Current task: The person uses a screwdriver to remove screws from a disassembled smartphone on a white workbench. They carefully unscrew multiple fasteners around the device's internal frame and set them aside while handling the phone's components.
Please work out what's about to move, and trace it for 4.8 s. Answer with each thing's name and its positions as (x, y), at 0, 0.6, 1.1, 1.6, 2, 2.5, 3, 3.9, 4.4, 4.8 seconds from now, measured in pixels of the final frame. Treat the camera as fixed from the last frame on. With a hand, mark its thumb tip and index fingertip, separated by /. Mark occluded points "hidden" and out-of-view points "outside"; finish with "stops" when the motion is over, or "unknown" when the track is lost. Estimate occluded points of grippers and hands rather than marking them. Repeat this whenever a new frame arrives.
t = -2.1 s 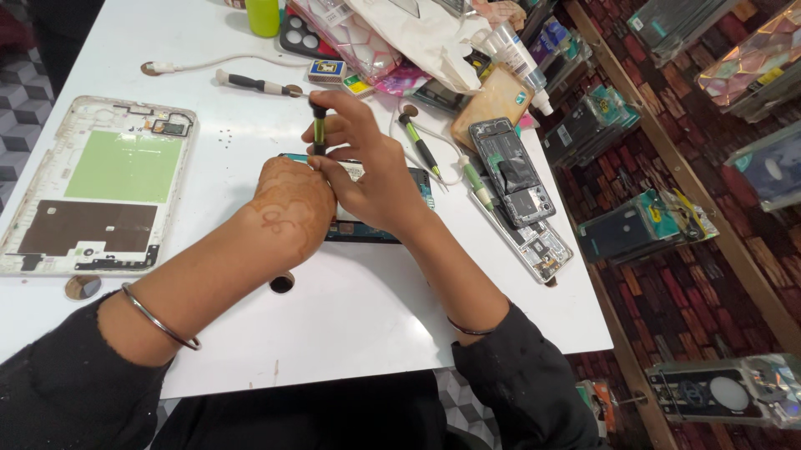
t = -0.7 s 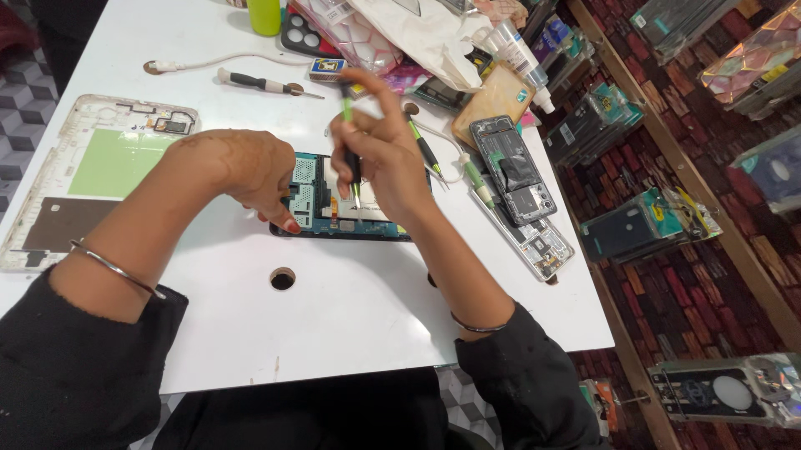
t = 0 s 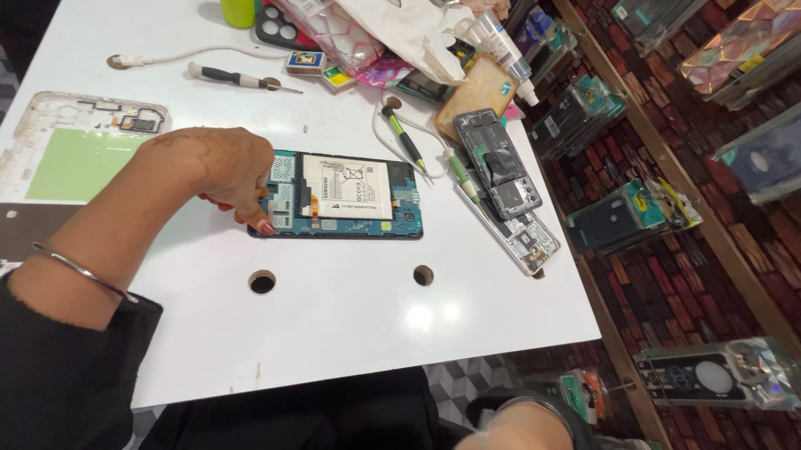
green and black screwdriver: (393, 266) (472, 415) (406, 153) (327, 165) (309, 157) (303, 165) (301, 174) (271, 167) (272, 170) (324, 122)
left hand: (256, 236)/(228, 216) (258, 236)/(230, 213) (238, 227)/(232, 212) (248, 246)/(230, 219) (247, 246)/(227, 221) (246, 248)/(232, 223) (245, 249)/(236, 219) (251, 247)/(247, 222) (249, 241)/(264, 220) (244, 235)/(267, 218)
right hand: (397, 409)/(389, 374) (415, 428)/(404, 386) (426, 97)/(364, 116) (302, 186)/(297, 180) (277, 180)/(281, 185) (276, 185)/(282, 188) (268, 199)/(279, 200) (272, 196)/(285, 102) (283, 196)/(273, 123) (310, 144)/(366, 76)

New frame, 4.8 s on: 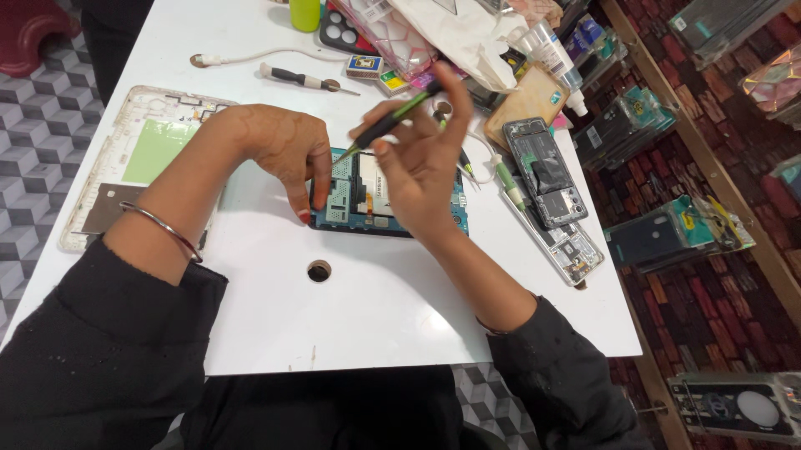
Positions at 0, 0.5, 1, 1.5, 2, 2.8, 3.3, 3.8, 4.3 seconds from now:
green and black screwdriver: (388, 121) (364, 138) (405, 115) stops
left hand: (296, 223)/(317, 209) (301, 221)/(312, 208) (295, 209)/(306, 211) (296, 203)/(301, 205) (307, 220)/(308, 189) (310, 221)/(299, 194) (312, 220)/(304, 187) (292, 191)/(291, 180) (265, 141)/(263, 130)
right hand: (371, 141)/(435, 79) (359, 163)/(376, 85) (401, 129)/(452, 57) (410, 126)/(454, 58) (411, 126)/(453, 56) (406, 129)/(449, 57) stops

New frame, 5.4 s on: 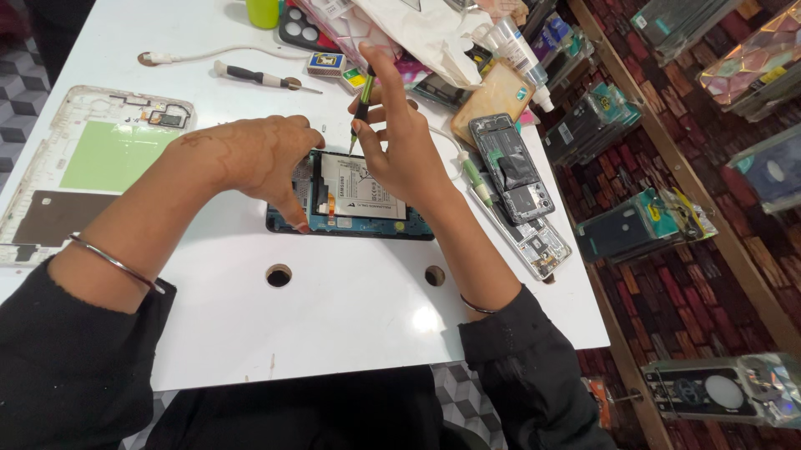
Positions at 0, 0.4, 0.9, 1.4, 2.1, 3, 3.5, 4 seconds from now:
green and black screwdriver: (363, 109) (360, 109) (363, 109) (371, 105) (498, 65) (384, 115) (437, 77) (537, 83)
blue circuit board: (349, 224) (348, 222) (349, 222) (358, 221) (347, 129) (346, 150) (350, 150) (358, 149)
left hand: (300, 234)/(305, 155) (293, 243)/(314, 149) (293, 232)/(328, 147) (315, 232)/(330, 136) (313, 157)/(301, 77) (332, 164)/(323, 129) (343, 188)/(340, 145) (399, 210)/(397, 178)
right hand: (357, 124)/(371, 47) (355, 124)/(369, 46) (358, 123)/(373, 46) (366, 122)/(393, 43) (476, 67)/(541, 41) (377, 131)/(391, 59) (412, 88)/(455, 40) (524, 75)/(576, 49)

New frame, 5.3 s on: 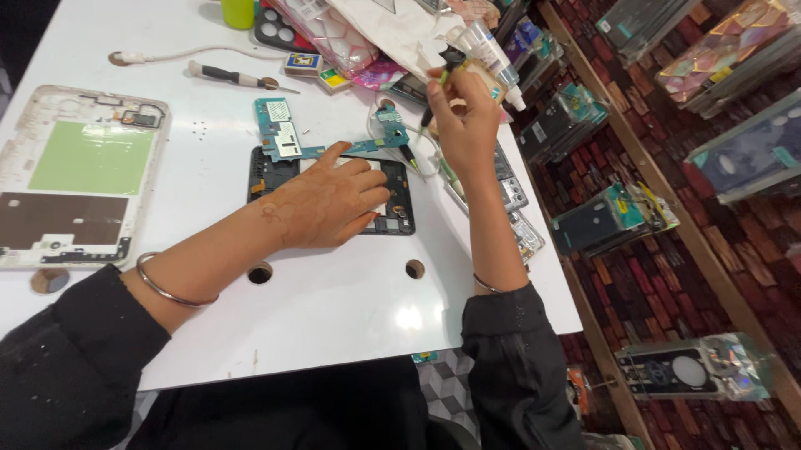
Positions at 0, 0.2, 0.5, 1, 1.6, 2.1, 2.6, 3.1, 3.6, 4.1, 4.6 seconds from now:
green and black screwdriver: (437, 94) (430, 125) (445, 159) (449, 172) (449, 171) (451, 186) (440, 194) (448, 169) (443, 174) (452, 169) (453, 168)
left hand: (369, 220)/(380, 203) (368, 219)/(378, 204) (368, 219)/(388, 204) (371, 221)/(383, 205) (377, 239)/(385, 207) stops
right hand: (430, 85)/(440, 78) (437, 111)/(480, 68) (456, 139)/(472, 114) (464, 157)/(476, 134) (464, 157)/(478, 134) (467, 179)/(489, 170) (442, 207)/(440, 187) (448, 177)/(449, 159) (441, 176)/(441, 160) (453, 177)/(452, 162) (458, 174)/(453, 163)

